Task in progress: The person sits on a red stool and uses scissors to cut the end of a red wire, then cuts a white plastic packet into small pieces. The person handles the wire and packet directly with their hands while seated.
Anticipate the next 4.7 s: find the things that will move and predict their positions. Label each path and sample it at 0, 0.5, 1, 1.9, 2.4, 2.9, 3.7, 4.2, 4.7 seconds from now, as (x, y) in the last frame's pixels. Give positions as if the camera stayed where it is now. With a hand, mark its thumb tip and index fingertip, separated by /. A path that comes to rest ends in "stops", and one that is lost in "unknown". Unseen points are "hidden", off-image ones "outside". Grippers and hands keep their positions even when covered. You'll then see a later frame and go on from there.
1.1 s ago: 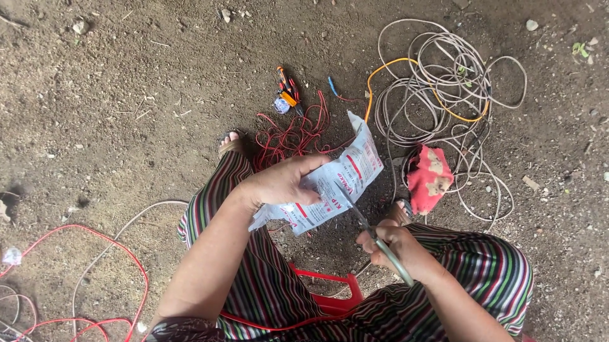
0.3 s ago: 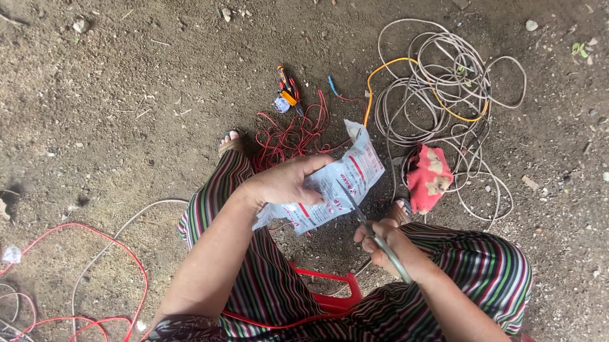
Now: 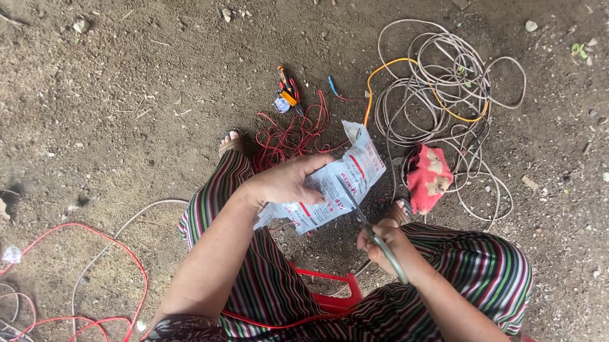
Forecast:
scissors with pale green handles: (367, 227) (368, 227) (367, 229) (380, 219) (376, 222) (377, 222) (374, 221) (379, 216) (374, 221)
white plastic packet with red print: (328, 190) (331, 194) (329, 205) (330, 176) (334, 178) (338, 182) (342, 192) (342, 177) (340, 193)
left hand: (320, 203)/(338, 178) (325, 207)/(345, 182) (329, 216)/(347, 191) (337, 176)/(337, 160) (345, 176)/(341, 161) (348, 180)/(345, 164) (356, 190)/(352, 180) (342, 175)/(337, 172) (343, 195)/(344, 182)
right hand: (370, 251)/(360, 250) (366, 240)/(360, 244) (363, 251)/(357, 246) (361, 246)/(367, 229) (357, 246)/(369, 226) (362, 237)/(367, 238) (365, 242)/(367, 235) (368, 241)/(376, 241) (366, 239)/(369, 233)

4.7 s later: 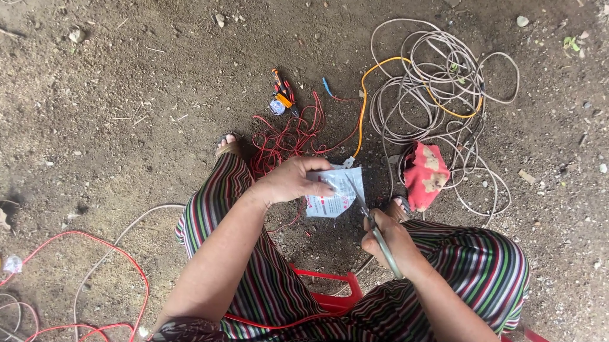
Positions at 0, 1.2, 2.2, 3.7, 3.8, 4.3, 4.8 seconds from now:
scissors with pale green handles: (369, 219) (372, 219) (405, 208) (434, 195) (433, 195) (393, 205) (398, 194)
white plastic packet with red print: (333, 192) (336, 181) (349, 186) (336, 181) (343, 176) (347, 184) (351, 193)
white electrical plug: hidden hidden hidden (388, 194) (387, 193) (360, 190) (253, 119)
left hand: (336, 194)/(337, 181) (340, 172)/(339, 163) (352, 177)/(349, 182) (337, 174)/(328, 163) (344, 173)/(328, 151) (355, 193)/(354, 174) (244, 115)/(247, 107)
right hand: (361, 237)/(365, 231) (360, 241)/(365, 231) (372, 209)/(384, 204) (394, 202)/(409, 197) (392, 202)/(407, 197) (366, 202)/(382, 192) (401, 196)/(413, 192)

